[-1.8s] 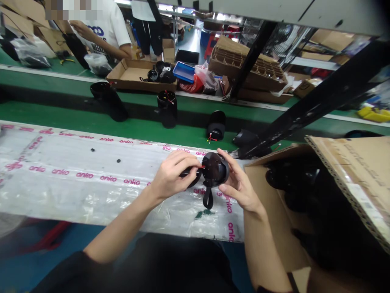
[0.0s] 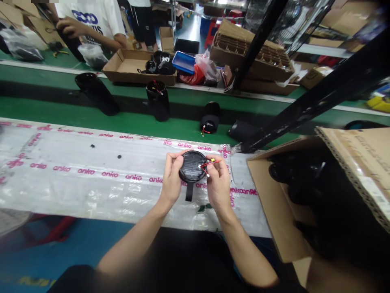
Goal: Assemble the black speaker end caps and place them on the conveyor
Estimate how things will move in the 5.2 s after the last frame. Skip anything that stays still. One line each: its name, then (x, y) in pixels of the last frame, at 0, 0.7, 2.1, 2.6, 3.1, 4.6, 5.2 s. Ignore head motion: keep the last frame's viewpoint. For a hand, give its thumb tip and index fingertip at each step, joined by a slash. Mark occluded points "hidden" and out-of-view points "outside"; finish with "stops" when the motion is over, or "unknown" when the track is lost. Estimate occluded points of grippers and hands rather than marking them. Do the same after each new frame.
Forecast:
black cylindrical speaker body: (192, 175) (195, 175) (187, 176) (174, 165) (166, 102) (160, 101) (160, 101)
black end cap with strap: (193, 166) (196, 167) (192, 169) (185, 162) (167, 91) (157, 84) (157, 84)
black cylindrical speaker body: (210, 117) (210, 117) (210, 117) (210, 117) hidden (216, 176) (213, 175)
left hand: (181, 155)/(185, 158) (179, 160)/(181, 161) (184, 186)/(194, 152) (184, 178)/(188, 149) (177, 108)/(162, 96) (207, 185)/(201, 160) (205, 184)/(200, 162)
right hand: (207, 164)/(207, 158) (206, 164)/(206, 169) (195, 181)/(201, 161) (207, 133)/(210, 127) unknown

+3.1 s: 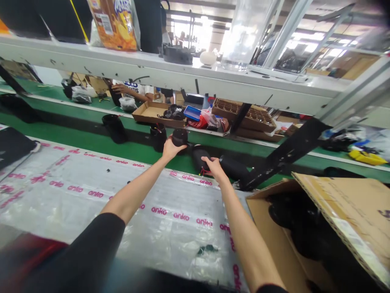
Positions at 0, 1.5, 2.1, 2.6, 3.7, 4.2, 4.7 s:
black cylindrical speaker body: (179, 141) (186, 148) stops
black cylindrical speaker body: hidden (218, 202) (215, 200) (220, 203) (227, 219) (232, 214) (236, 208)
left hand: (186, 146)/(175, 135) (209, 217)/(204, 192) (207, 216)/(203, 193) (213, 201)/(218, 194) (209, 195)/(208, 194) (209, 192)/(205, 194) (223, 217)/(218, 201)

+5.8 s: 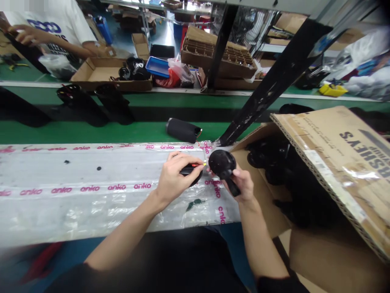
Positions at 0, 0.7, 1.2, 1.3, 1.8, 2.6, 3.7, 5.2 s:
black cylindrical speaker body: (192, 173) (195, 169) (196, 178) hidden (196, 181) (183, 177) (191, 180) (187, 170)
black end cap with strap: (221, 163) hidden hidden hidden hidden (181, 169) (192, 172) (188, 162)
left hand: (202, 165)/(202, 166) (198, 165)/(195, 161) (194, 162)/(198, 163) (195, 163)/(201, 163) (202, 166)/(204, 165) (178, 160)/(188, 154) (175, 165)/(179, 160) (179, 159)/(194, 158)
right hand: (225, 167)/(215, 155) (212, 176)/(213, 146) (216, 177)/(214, 146) (216, 179)/(214, 146) (220, 176)/(212, 146) (180, 185)/(194, 150) (202, 169)/(201, 165) (201, 169)/(201, 164)

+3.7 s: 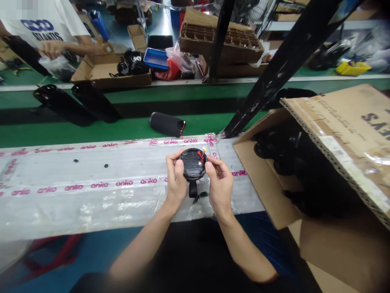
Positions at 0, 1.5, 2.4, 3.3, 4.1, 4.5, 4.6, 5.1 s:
black cylindrical speaker body: (193, 173) (189, 165) (183, 160) (159, 103) stops
black end cap with strap: (193, 164) (188, 156) (176, 149) (155, 87) stops
black cylindrical speaker body: (166, 125) (166, 125) (159, 127) (173, 162) (185, 163) (184, 162) stops
left hand: (178, 159)/(182, 154) (182, 153)/(197, 151) (162, 137)/(169, 117) (169, 175)/(164, 150) (185, 171)/(174, 149) (185, 171)/(177, 150) (183, 170)/(176, 150) (184, 172)/(173, 152)
right hand: (206, 162)/(205, 158) (205, 162)/(205, 157) (184, 175)/(189, 147) (190, 149)/(189, 125) (189, 171)/(194, 149) (189, 166)/(199, 147) (190, 166)/(198, 146) (195, 173)/(188, 173)

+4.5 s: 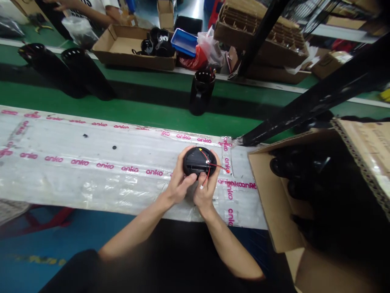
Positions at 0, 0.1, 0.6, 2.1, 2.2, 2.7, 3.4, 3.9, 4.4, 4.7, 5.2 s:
black cylindrical speaker body: (199, 164) (200, 163) (200, 163) (197, 168) (197, 168) (200, 169) (200, 164) (206, 167) (210, 170) (208, 169) (211, 172)
black end cap with strap: hidden hidden hidden hidden hidden hidden (260, 170) (250, 169) (235, 176) (245, 168) (242, 167)
left hand: (198, 173)/(194, 148) (197, 171)/(193, 148) (197, 174)/(190, 150) (196, 148)/(188, 154) (196, 149)/(191, 155) (201, 150)/(199, 152) (205, 145)/(205, 146) (207, 174)/(213, 161) (222, 165)/(217, 165) (220, 161)/(218, 161) (219, 159)/(223, 159)
right hand: (204, 168)/(217, 150) (204, 168)/(216, 149) (208, 177)/(201, 176) (208, 155)/(208, 158) (211, 159)/(206, 161) (230, 174)/(222, 173) (260, 170)/(264, 163) (243, 169)/(245, 163) (227, 175)/(236, 163) (251, 166)/(238, 156) (224, 185)/(260, 146)

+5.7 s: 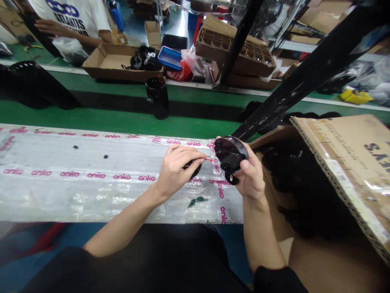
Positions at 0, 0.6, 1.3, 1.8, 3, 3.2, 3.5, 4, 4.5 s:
black cylindrical speaker body: (192, 168) (190, 164) (185, 168) (187, 170) (189, 170) (188, 170) (188, 170) (186, 169) (184, 169)
black end cap with strap: (231, 155) (222, 162) (202, 162) (187, 162) (189, 160) (188, 162) (189, 161) (188, 161) (185, 163)
left hand: (203, 158)/(206, 160) (202, 158)/(204, 160) (194, 160)/(196, 157) (177, 152)/(185, 148) (177, 162)/(180, 153) (173, 156)/(178, 153) (179, 150)/(187, 149) (178, 151)/(191, 149) (178, 178)/(184, 147)
right hand: (240, 160)/(226, 140) (224, 178)/(222, 147) (194, 179)/(209, 145) (176, 171)/(198, 139) (201, 163)/(200, 159) (199, 164)/(199, 158) (199, 163)/(199, 157) (190, 177)/(199, 153) (209, 171)/(207, 162)

